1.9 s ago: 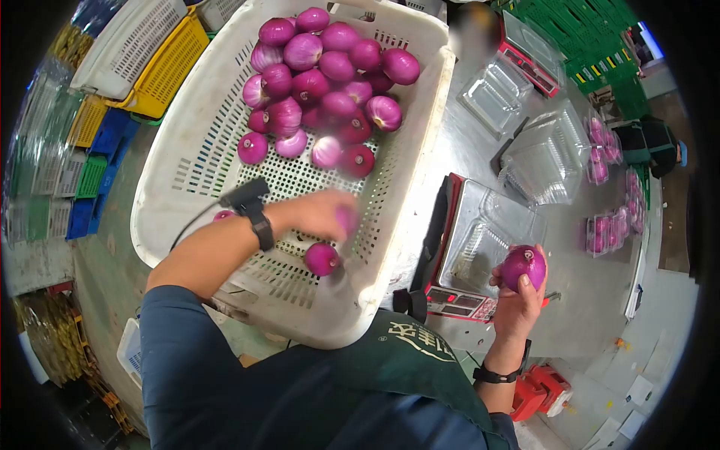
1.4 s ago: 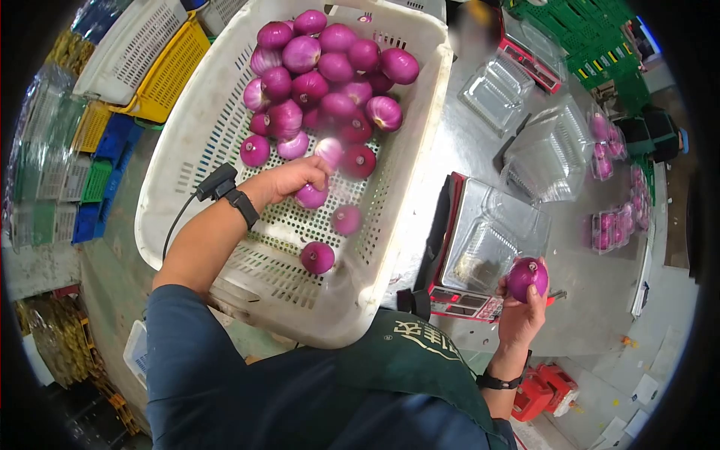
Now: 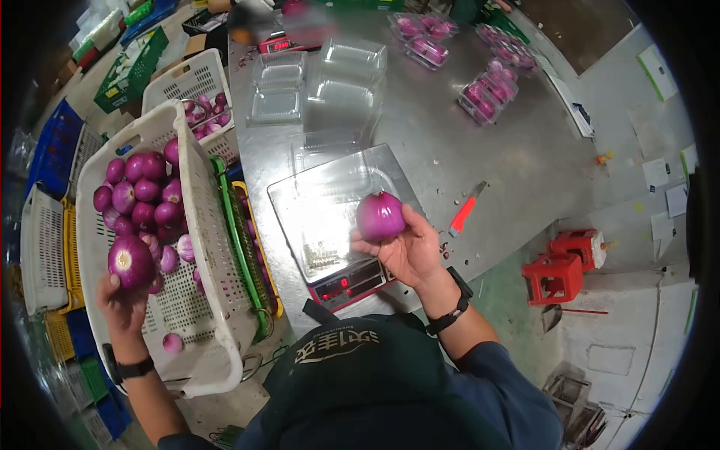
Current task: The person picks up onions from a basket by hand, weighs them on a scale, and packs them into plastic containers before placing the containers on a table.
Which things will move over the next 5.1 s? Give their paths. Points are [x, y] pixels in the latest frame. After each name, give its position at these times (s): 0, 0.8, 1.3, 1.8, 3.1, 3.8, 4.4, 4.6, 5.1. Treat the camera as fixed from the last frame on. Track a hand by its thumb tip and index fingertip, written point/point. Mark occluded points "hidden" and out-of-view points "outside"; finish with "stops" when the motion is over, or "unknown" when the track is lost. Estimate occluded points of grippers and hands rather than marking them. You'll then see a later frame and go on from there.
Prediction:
red onion: [380, 217] [413, 234] [386, 243] [368, 262] [368, 262] [512, 161] hidden hidden hidden
red onion: [132, 262] [370, 251] [340, 254] [331, 265] [331, 265] [473, 149] [474, 105] [471, 97] [466, 98]
clear plastic clamshell container: [340, 208] [340, 208] [340, 208] [340, 208] [364, 219] [456, 161] [469, 117] [470, 105] [470, 104]
left hand: [113, 274]/[130, 243] [371, 261]/[353, 223] [334, 253]/[294, 230] [287, 277]/[270, 267] [337, 268]/[327, 249] [322, 255]/[309, 243] [217, 317]/[214, 334] [213, 318]/[217, 339] [214, 324]/[218, 342]
right hand: [404, 204]/[370, 203] [380, 242]/[380, 201] [381, 232]/[385, 204] [397, 191]/[400, 176] [415, 246]/[414, 238] [485, 161]/[476, 166] [472, 122]/[476, 107] [472, 111]/[475, 95] [372, 75]/[366, 75]

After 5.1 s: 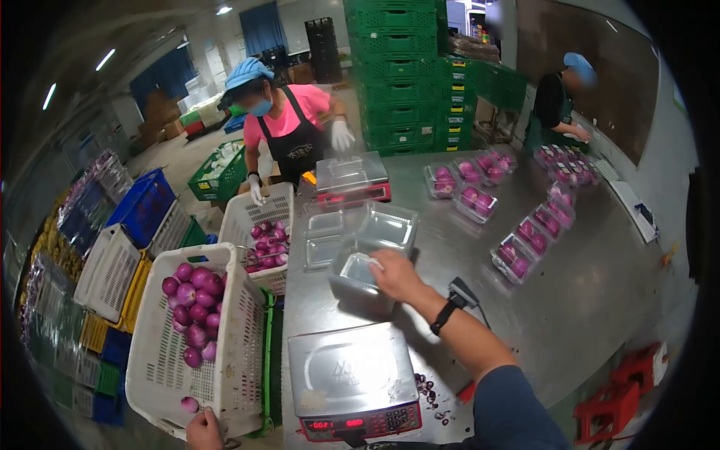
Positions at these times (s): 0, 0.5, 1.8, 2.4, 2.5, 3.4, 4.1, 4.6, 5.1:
clear plastic clamshell container: [371, 250] [375, 252] [346, 373] [347, 366] stops
red onion: hidden hidden hidden [179, 340] [183, 349] [317, 389] [322, 393] [337, 402] [359, 405]
red onion: hidden hidden hidden hidden hidden [224, 349] [220, 347] [182, 348] [323, 373]
red onion: hidden hidden hidden hidden hidden hidden [213, 369] [183, 387] [321, 411]
left hand: [208, 409]/[210, 419] [216, 422]/[212, 421] [234, 398]/[235, 376] [170, 325]/[181, 329] [172, 334]/[185, 334] [224, 357]/[221, 357] [222, 352]/[224, 347] [169, 361]/[187, 344] [331, 396]/[319, 364]
right hand: [374, 264]/[373, 261] [349, 282]/[360, 286] [296, 412]/[307, 412] [237, 392]/[234, 369] [201, 385]/[189, 347] [335, 379]/[318, 370] [314, 408]/[337, 374] [334, 416]/[343, 386] [351, 421]/[366, 391]

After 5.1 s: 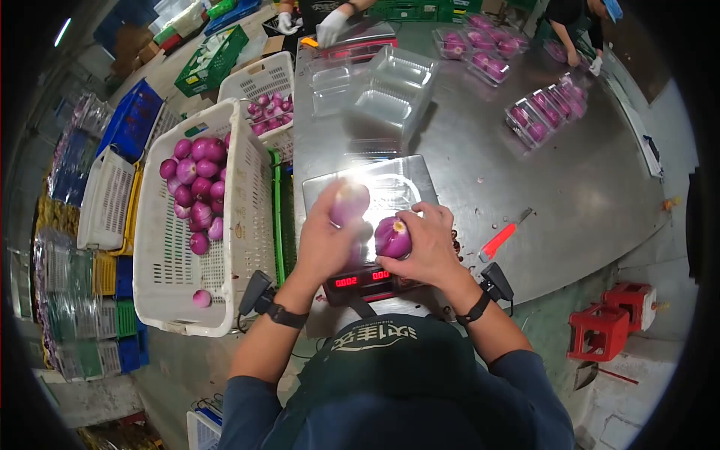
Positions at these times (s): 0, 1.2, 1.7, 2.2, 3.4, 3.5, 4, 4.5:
clear plastic clamshell container: [374, 208] [369, 220] [371, 231] [467, 196] [525, 109] [526, 104] [518, 116] [518, 116]
red onion: [394, 237] [384, 241] [392, 241] [488, 207] hidden hidden hidden hidden
red onion: [350, 202] [379, 216] [384, 216] [486, 185] hidden hidden hidden hidden
red onion: [352, 245] [348, 242] [356, 236] [459, 188] [521, 104] hidden hidden hidden
left hand: [363, 223]/[347, 186] [325, 272]/[326, 262] [335, 260]/[334, 259] [424, 224]/[415, 212] [245, 276]/[225, 283] [247, 277]/[228, 278] [253, 281]/[228, 276] [191, 245]/[187, 246]
right hand: [386, 259]/[401, 218] [401, 188]/[395, 150] [418, 252]/[419, 236] [502, 186]/[490, 186] [522, 113]/[529, 99] [520, 101]/[526, 90] [357, 109]/[369, 115] [363, 106]/[376, 116]

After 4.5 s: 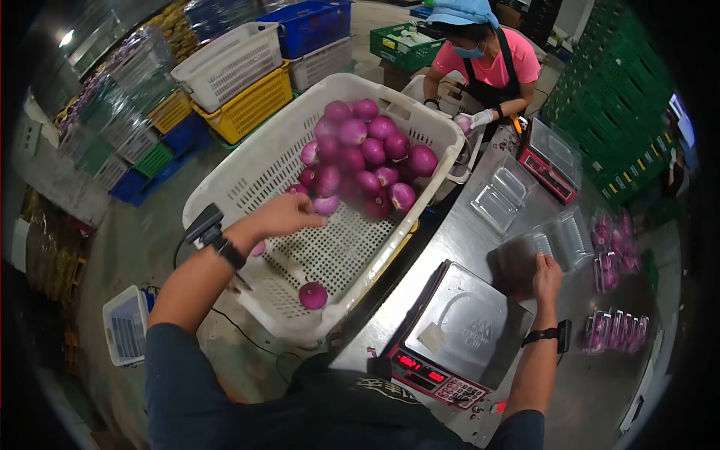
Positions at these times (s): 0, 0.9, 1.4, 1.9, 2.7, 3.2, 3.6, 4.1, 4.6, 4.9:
clear plastic clamshell container: [551, 245] [533, 270] [462, 320] stops
red onion: hidden [322, 173] [405, 277] [461, 345] [454, 339] [454, 339] [460, 341] [493, 370] [480, 358] [480, 353]
red onion: hidden hidden hidden [350, 236] [350, 236] [353, 241] [392, 287] [477, 366] [463, 356] [454, 352]
left hand: [321, 225]/[309, 216] [314, 166]/[331, 166] [399, 260]/[411, 260] [334, 172]/[328, 169] [357, 261]/[353, 244] [360, 256]/[366, 255] [356, 291]/[385, 244] [450, 374]/[458, 329] [452, 366]/[463, 329] [448, 369]/[450, 325]
right hand: [541, 253]/[539, 265] [538, 291]/[535, 296] [374, 312]/[428, 261] [436, 342]/[476, 325] [483, 385]/[494, 382] [490, 379]/[498, 377] [453, 367]/[479, 352] [479, 389]/[516, 363] [469, 374]/[499, 351] [470, 363]/[501, 346]

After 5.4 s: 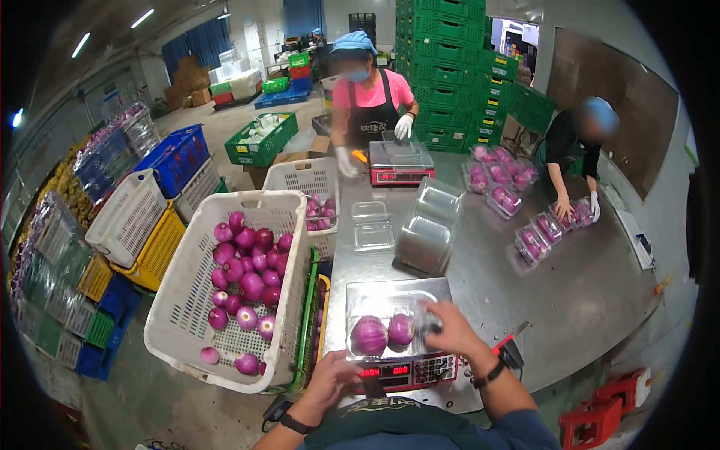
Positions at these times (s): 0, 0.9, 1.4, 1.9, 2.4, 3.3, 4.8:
clear plastic clamshell container: [385, 326] [457, 326] [515, 264] [523, 249] [545, 226] stops
red onion: [401, 330] [476, 328] [528, 268] [536, 255] hidden hidden hidden
red onion: [369, 335] [451, 318] [517, 253] [526, 238] hidden hidden hidden
clear plastic clamshell container: hidden hidden hidden hidden hidden [425, 218] [392, 309]
left hand: [351, 360]/[350, 355] [428, 341]/[423, 329] [271, 340]/[267, 339] [270, 345]/[260, 356] [261, 352]/[257, 370] [236, 316]/[230, 316] [297, 342]/[294, 288]
right hand: [429, 329]/[423, 299] [482, 324]/[481, 319] [524, 269]/[529, 271] [523, 263]/[519, 252] [482, 209]/[482, 205] [434, 219]/[441, 226] [307, 349]/[313, 290]

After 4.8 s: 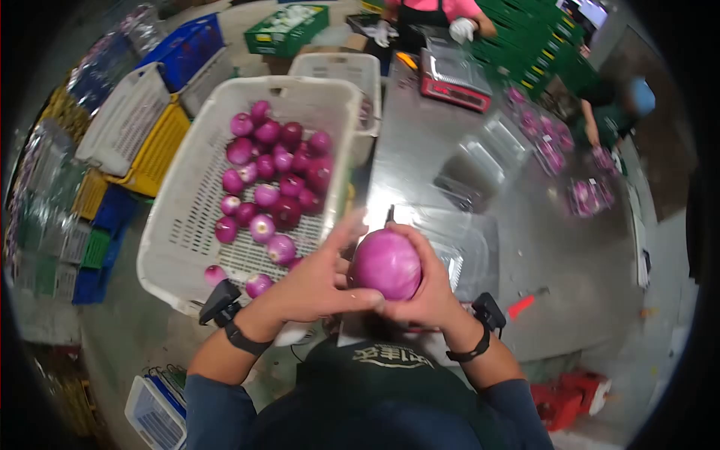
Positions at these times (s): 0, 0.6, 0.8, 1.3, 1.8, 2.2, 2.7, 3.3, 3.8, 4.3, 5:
clear plastic clamshell container: [441, 250] [441, 250] [441, 250] [451, 246] [447, 263] [448, 262] [490, 280] [565, 224] [568, 206] stops
large red onion: [386, 265] [449, 263] [452, 261] [452, 261] [452, 261] [452, 261] [496, 277] [568, 222] [569, 206] stops
left hand: [377, 304]/[365, 216] [373, 309]/[364, 282] [385, 309]/[374, 288] [419, 295]/[413, 285] [414, 287]/[407, 285] [404, 261]/[387, 253] [494, 277]/[477, 261] [439, 270]/[428, 252] [241, 233]/[232, 227] [263, 205]/[254, 197] [292, 213]/[284, 190]
right hand: [377, 305]/[394, 224] [472, 266]/[490, 242] [493, 246]/[500, 235] [489, 226]/[493, 201] [477, 294]/[478, 275] [491, 289]/[491, 281] [517, 293]/[515, 280] [567, 225]/[564, 227] [486, 163]/[486, 164] [481, 161]/[485, 172] [500, 155]/[500, 168]

